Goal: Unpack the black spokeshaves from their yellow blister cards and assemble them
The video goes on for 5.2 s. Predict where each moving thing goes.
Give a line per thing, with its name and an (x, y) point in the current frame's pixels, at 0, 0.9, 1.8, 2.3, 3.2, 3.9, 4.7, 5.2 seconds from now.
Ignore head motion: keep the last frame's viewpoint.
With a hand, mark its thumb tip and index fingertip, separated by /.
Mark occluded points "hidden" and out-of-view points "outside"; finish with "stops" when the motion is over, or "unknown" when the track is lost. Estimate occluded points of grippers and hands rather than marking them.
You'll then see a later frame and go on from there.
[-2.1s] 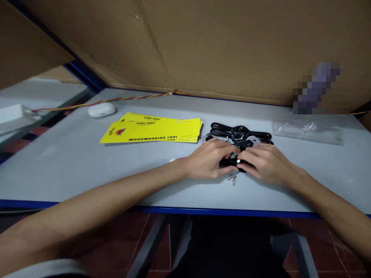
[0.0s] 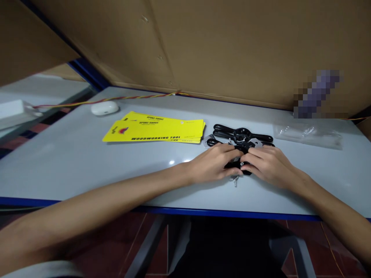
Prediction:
silver thumb screw: (235, 181) (233, 183) (240, 157) (250, 142) (245, 153) (243, 149) hidden hidden
slotted steel blade: (209, 141) (206, 140) (209, 138) (211, 134) (208, 133) (208, 129) (233, 145) (237, 149)
left hand: (246, 174)/(240, 161) (204, 147)/(204, 143) (205, 141)/(202, 142) (207, 138)/(204, 137) (210, 141)/(213, 126) (208, 134)/(208, 127) (229, 150)/(242, 149) (220, 136)/(215, 136)
right hand: (242, 164)/(244, 164) (241, 180)/(238, 180) (244, 159)/(241, 160) (252, 146)/(251, 146) (248, 153)/(249, 156) (253, 153)/(242, 151) (254, 153)/(242, 153) (248, 148)/(245, 150)

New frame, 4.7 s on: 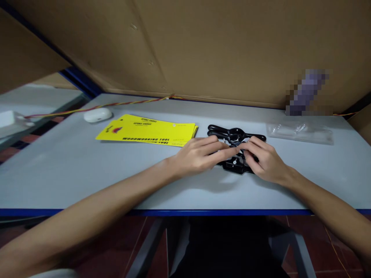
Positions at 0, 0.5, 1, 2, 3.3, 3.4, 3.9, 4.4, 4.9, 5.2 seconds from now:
slotted steel blade: (227, 145) (232, 148) (232, 148) (234, 147) (236, 146) (235, 147) (235, 146) (232, 145) stops
black cap iron: (213, 152) (213, 152) (212, 152) (213, 149) (219, 142) (220, 143) (231, 150) stops
left hand: (223, 150)/(236, 148) (214, 136)/(210, 137) (200, 146)/(211, 150) (206, 149)/(211, 153) (215, 144)/(212, 147) (216, 144)/(213, 146) (228, 145)/(228, 147) (223, 146)/(224, 141) (231, 170)/(220, 165) (222, 147)/(224, 144)
right hand: (247, 151)/(236, 152) (242, 147)/(240, 149) (238, 150)/(237, 153) (246, 150)/(243, 150) (247, 160)/(249, 160) (248, 160)/(248, 159) (246, 157)/(244, 157) (252, 147)/(244, 148) (241, 164)/(240, 164) (249, 150)/(236, 148)

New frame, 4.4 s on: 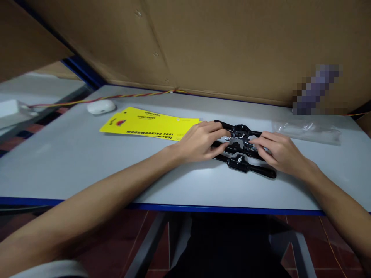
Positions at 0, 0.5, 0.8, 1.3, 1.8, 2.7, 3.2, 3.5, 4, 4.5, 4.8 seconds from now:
silver thumb screw: hidden hidden hidden (245, 142) (246, 141) (240, 147) (238, 149) (238, 147) hidden hidden hidden
left hand: (227, 143)/(228, 138) (235, 168)/(224, 162) (227, 144)/(229, 141) (228, 150)/(234, 133) (230, 152)/(237, 138) (233, 149)/(236, 140) (234, 152)/(237, 140) stops
right hand: (257, 145)/(249, 145) (246, 162)/(244, 162) (254, 148)/(241, 145) (250, 146)/(243, 144) (251, 145)/(244, 143) (246, 149)/(238, 148) (244, 150)/(238, 152) (243, 149)/(240, 152) (241, 151)/(234, 152) (240, 152)/(231, 151) (240, 151)/(234, 154)

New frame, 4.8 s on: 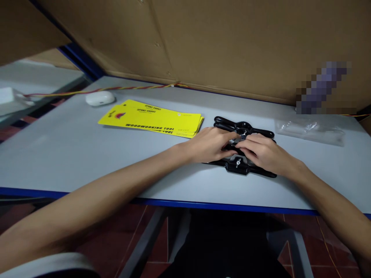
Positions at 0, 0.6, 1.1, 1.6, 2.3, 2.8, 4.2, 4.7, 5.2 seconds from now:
left hand: (233, 150)/(237, 140) (233, 151)/(238, 138) (230, 151)/(232, 146) (230, 151)/(234, 144) stops
right hand: (242, 149)/(236, 151) (242, 145)/(244, 151) (244, 151)/(241, 156) (254, 147)/(242, 148) (255, 149)/(245, 152) (255, 148)/(244, 150) (253, 154)/(236, 153) (249, 149)/(247, 151) (248, 149)/(242, 146)

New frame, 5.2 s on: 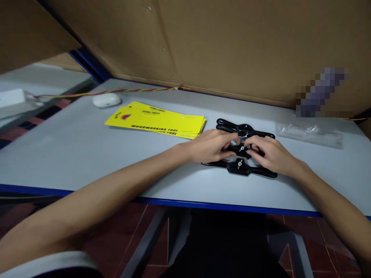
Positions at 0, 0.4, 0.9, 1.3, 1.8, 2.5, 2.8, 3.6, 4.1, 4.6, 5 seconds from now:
left hand: (233, 153)/(236, 146) (233, 152)/(236, 146) (233, 153)/(235, 147) (232, 152)/(237, 146) (234, 153)/(239, 143) (233, 152)/(235, 146) (234, 152)/(235, 146) (230, 141)/(237, 145) (232, 144)/(235, 140) (231, 141)/(236, 138) (231, 145)/(238, 146)
right hand: (249, 151)/(244, 148) (250, 152)/(246, 156) (246, 151)/(240, 146) (241, 144)/(243, 147) (248, 145)/(248, 149) (245, 146)/(245, 147) (239, 147)/(245, 149) (257, 147)/(262, 142) (259, 142)/(261, 142) (255, 146)/(257, 141) (254, 146)/(257, 140)

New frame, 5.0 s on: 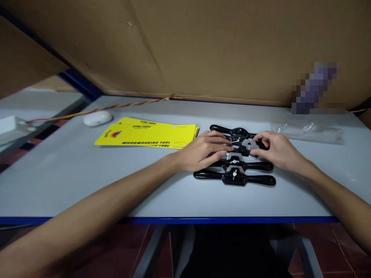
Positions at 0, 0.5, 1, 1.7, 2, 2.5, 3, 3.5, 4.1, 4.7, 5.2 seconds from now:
slotted steel blade: (250, 144) (245, 142) (242, 140) (240, 143) (240, 139) (240, 131) (240, 134) (241, 135) (239, 135) stops
black cap iron: (234, 147) hidden hidden hidden hidden hidden (225, 150) (224, 149) (226, 150) (233, 144) (236, 142)
left hand: (225, 152)/(234, 151) (227, 151)/(233, 150) (226, 152)/(231, 151) (226, 152)/(231, 151) (225, 153)/(231, 152) (225, 155)/(231, 153) (224, 153)/(231, 153) (227, 157)/(230, 154) (222, 149)/(224, 151) (220, 141)/(223, 145) (226, 131)/(229, 131)
right hand: (251, 150)/(253, 143) (251, 143)/(253, 144) (249, 137)/(248, 140) (248, 142)/(247, 145) (246, 137)/(250, 142) (249, 130)/(250, 135) (246, 134)/(242, 132) (252, 132)/(240, 133) (248, 138)/(239, 138) (245, 141)/(237, 139) (243, 140)/(243, 142)

